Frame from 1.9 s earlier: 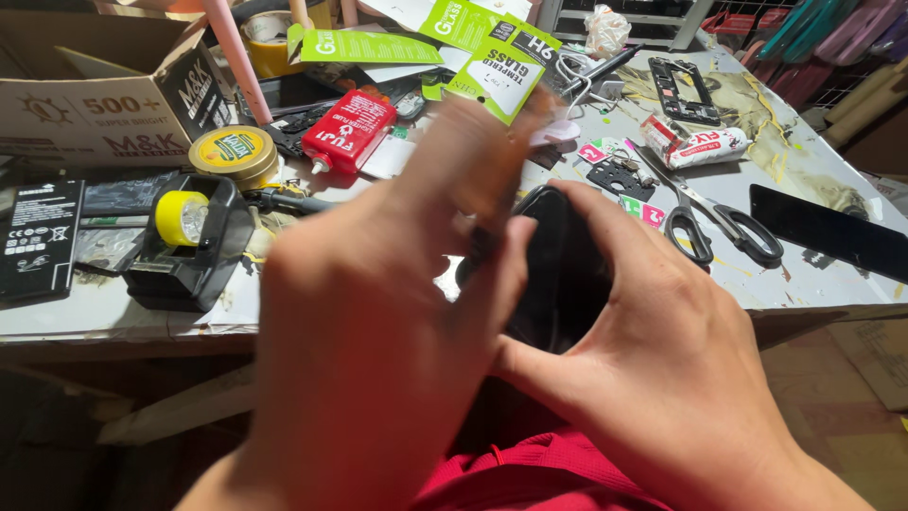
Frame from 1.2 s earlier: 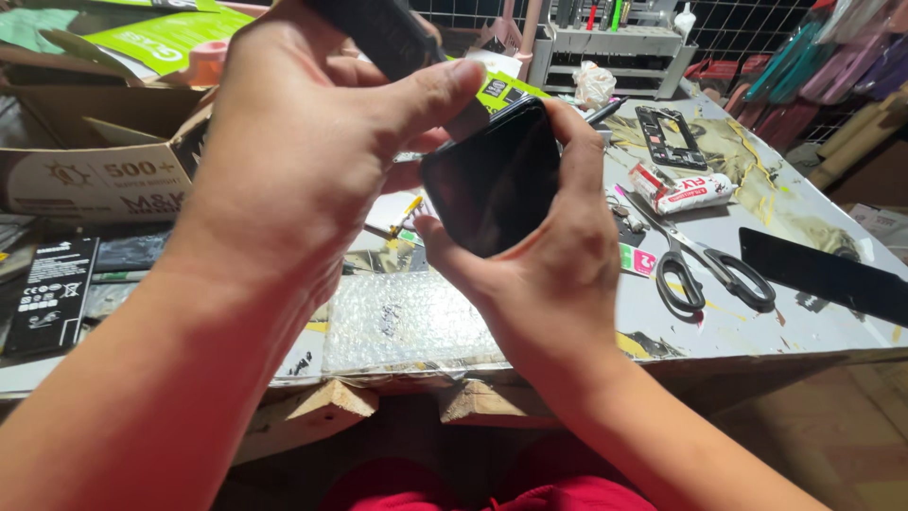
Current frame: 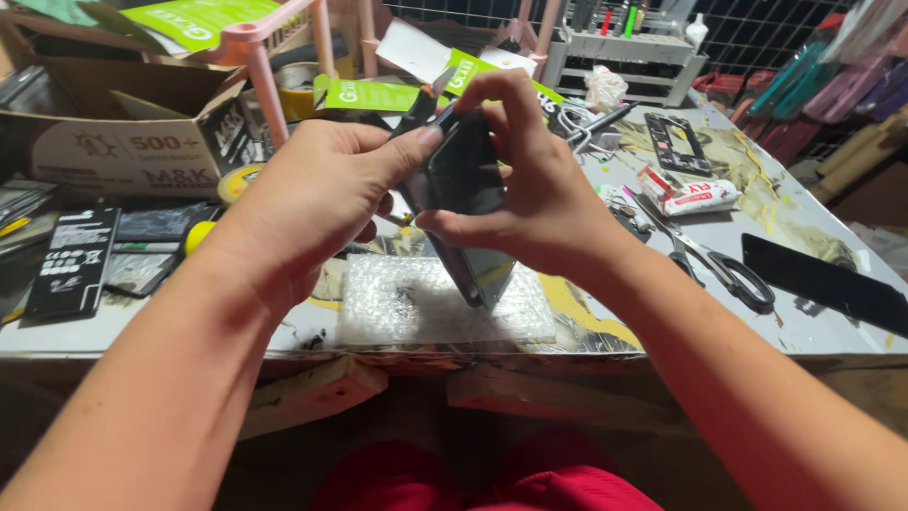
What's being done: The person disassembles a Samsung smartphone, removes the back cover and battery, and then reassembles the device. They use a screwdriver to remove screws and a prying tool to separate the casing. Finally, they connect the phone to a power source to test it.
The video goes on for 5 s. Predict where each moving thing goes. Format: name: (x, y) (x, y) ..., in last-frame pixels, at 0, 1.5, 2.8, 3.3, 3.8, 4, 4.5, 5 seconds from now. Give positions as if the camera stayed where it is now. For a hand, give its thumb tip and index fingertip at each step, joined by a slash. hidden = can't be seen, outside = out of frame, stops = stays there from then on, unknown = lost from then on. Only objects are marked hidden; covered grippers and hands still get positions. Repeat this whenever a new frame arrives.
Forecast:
black and orange opener pry tool: (421, 114) hidden hidden hidden hidden hidden hidden (369, 274)
black phone screen panel: (468, 199) (481, 261) (502, 195) (485, 181) (490, 194) (498, 199) (493, 158) (440, 197)
Samsung phone body: (454, 213) (539, 281) (504, 272) (486, 275) (479, 291) (493, 295) (504, 281) (501, 276)
left hand: (430, 138)/(427, 183) (477, 317)/(451, 238) (481, 278)/(461, 189) (474, 268)/(464, 185) (479, 285)/(467, 197) (487, 291)/(470, 194) (491, 254)/(477, 168) (433, 235)/(402, 163)
right hand: (435, 229)/(470, 112) (494, 317)/(439, 160) (574, 238)/(554, 187) (495, 254)/(497, 241) (479, 250)/(464, 208) (472, 243)/(455, 226) (538, 224)/(547, 185) (567, 323)/(545, 208)

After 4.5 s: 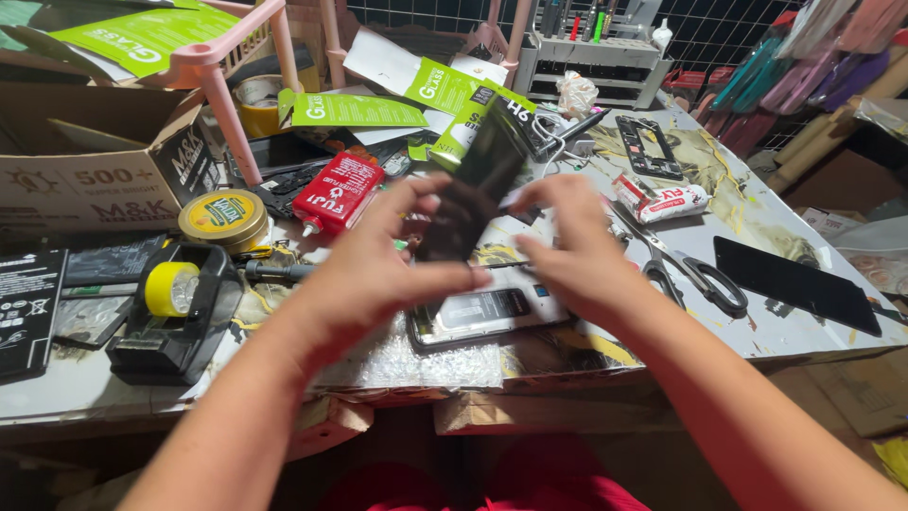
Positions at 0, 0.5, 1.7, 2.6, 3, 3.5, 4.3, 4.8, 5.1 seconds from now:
black phone screen panel: (475, 187) (416, 218) (468, 242) stops
Samsung phone body: (490, 307) (486, 302) (529, 331) (476, 385) (535, 371) (491, 348) stops
gray-handled screwdriver: (284, 271) (284, 271) (284, 271) (328, 272) (364, 266) (419, 258) (423, 274) stops
left hand: (476, 281)/(455, 189) (411, 256)/(373, 181) (485, 320)/(521, 331) (315, 283)/(308, 262) (406, 267)/(410, 302) (399, 264)/(403, 262) (418, 291)/(416, 268) (416, 295)/(418, 270) (410, 296)/(414, 269)
right hand: (518, 240)/(525, 201) (554, 342)/(525, 224) (551, 307)/(525, 297) (440, 346)/(415, 330) (508, 333)/(478, 325) (488, 327)/(481, 270) (519, 396)/(524, 302) stops

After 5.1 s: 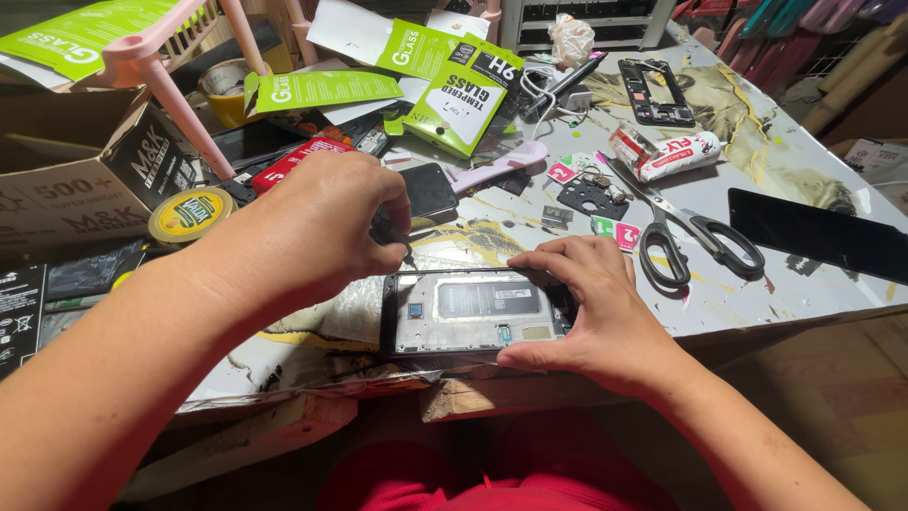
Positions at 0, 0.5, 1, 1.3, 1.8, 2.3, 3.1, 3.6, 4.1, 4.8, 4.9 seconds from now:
Samsung phone body: (478, 312) (475, 317) (477, 313) (477, 312) (478, 311) (477, 302) (475, 307) (507, 299) (525, 244) (536, 242) (535, 244)
gray-handled screwdriver: (392, 234) (407, 256) (415, 247) (418, 250) (411, 246) (400, 227) (350, 256) (307, 302) stops
left hand: (393, 256)/(399, 227) (432, 233)/(403, 228) (421, 255)/(421, 208) (418, 240)/(400, 216) (411, 223)/(407, 203) (403, 244)/(393, 215) (378, 263)/(351, 226) (518, 365)/(506, 245) (567, 328)/(516, 165) (579, 336)/(523, 179) (566, 340)/(522, 178)
right hand: (508, 362)/(516, 266) (505, 367)/(515, 272) (504, 363)/(514, 269) (504, 363)/(514, 268) (503, 362)/(513, 266) (508, 356)/(511, 254) (583, 218)/(572, 206) (601, 302)/(578, 298) (667, 198)/(629, 190) (670, 201)/(645, 195) (659, 206)/(633, 207)

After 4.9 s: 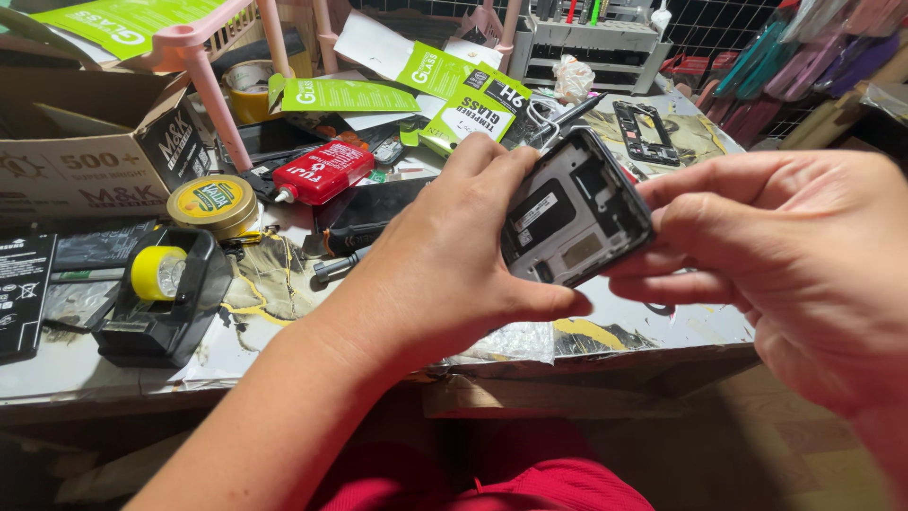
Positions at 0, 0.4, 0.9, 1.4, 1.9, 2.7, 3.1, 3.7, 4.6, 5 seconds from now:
Samsung phone body: (548, 230) (556, 254) (560, 265) (556, 210) (528, 166) (505, 248) (510, 240) (546, 217) (529, 213) (516, 216)
left hand: (577, 318)/(538, 167) (554, 341)/(553, 174) (548, 361)/(570, 192) (543, 286)/(547, 143) (458, 127)/(472, 85) (571, 343)/(512, 293) (568, 329)/(558, 302) (519, 206)/(555, 240) (530, 224)/(526, 239) (493, 178)/(503, 121)
right hand: (665, 194)/(640, 198) (653, 193)/(632, 213) (653, 200)/(634, 181) (701, 178)/(702, 196) (685, 210)/(664, 201) (557, 285)/(552, 240) (551, 288)/(552, 234) (555, 190)/(518, 216) (555, 249)/(506, 237) (515, 345)/(543, 222)

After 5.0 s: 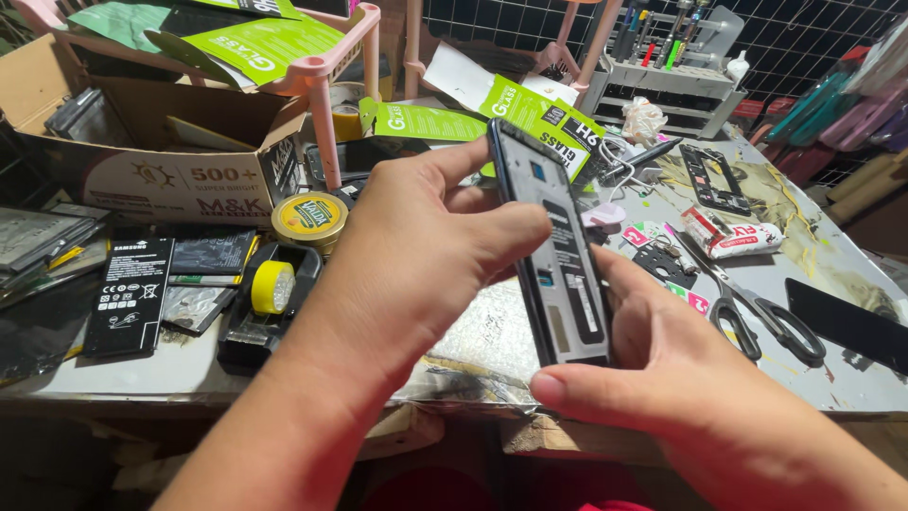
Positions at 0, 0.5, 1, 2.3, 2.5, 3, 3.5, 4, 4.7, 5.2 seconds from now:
Samsung phone body: (553, 255) (563, 310) (576, 351) (616, 281) (609, 273) (623, 312) (651, 273) (660, 276) (704, 256) (684, 261)
left hand: (542, 220)/(548, 168) (499, 186)/(507, 169) (501, 240)/(505, 246) (646, 376)/(608, 380) (649, 361)/(581, 345) (610, 339)/(603, 339) (636, 318)/(606, 303) (627, 295)/(608, 275) (658, 318)/(654, 294) (631, 265)/(646, 272)
right hand: (553, 382)/(573, 262) (570, 435)/(537, 279) (625, 443)/(585, 334) (618, 266)/(582, 296) (610, 265)/(576, 299) (646, 260)/(596, 317) (669, 252)/(622, 283) (691, 253)/(652, 276) (729, 214)/(692, 223) (735, 207)/(677, 244)

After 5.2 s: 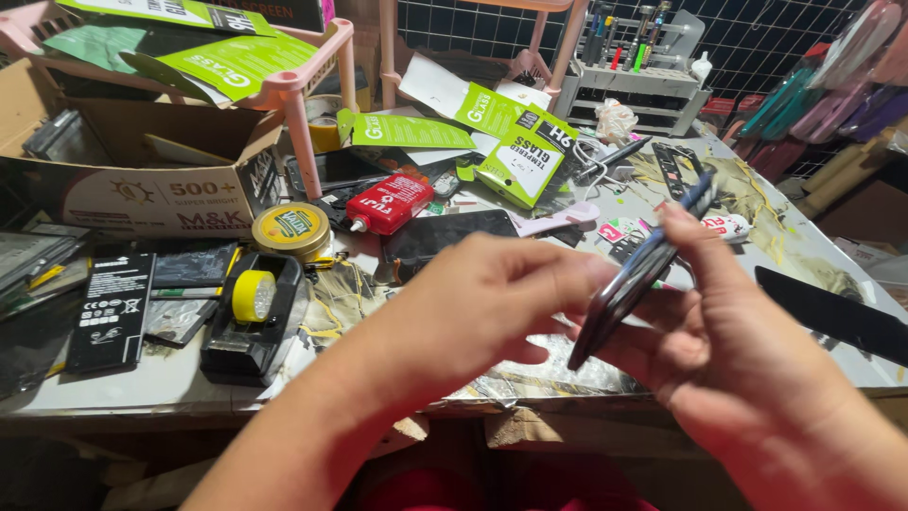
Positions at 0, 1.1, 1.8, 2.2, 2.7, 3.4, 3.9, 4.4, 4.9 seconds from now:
black and orange opener pry tool: (411, 267) (411, 267) (411, 267) (411, 267) (411, 267) (411, 267) (411, 267) (411, 267) (411, 176)
Samsung phone body: (641, 270) (554, 280) (555, 321) (588, 354) (581, 370) (609, 384) (616, 385) (574, 403) (604, 429)
left hand: (583, 276)/(606, 283) (570, 282)/(534, 273) (559, 393)/(512, 285) (621, 507)/(525, 307) outside/(528, 324) outside/(560, 313) outside/(554, 328) (370, 284)/(365, 278) (415, 201)/(409, 186)
right hand: (685, 217)/(641, 255) (617, 338)/(551, 345) (634, 365)/(577, 358) (651, 241)/(594, 273) (613, 315)/(579, 295) (622, 322)/(612, 274) (646, 291)/(635, 283) (653, 295)/(610, 283) (649, 341)/(607, 326)

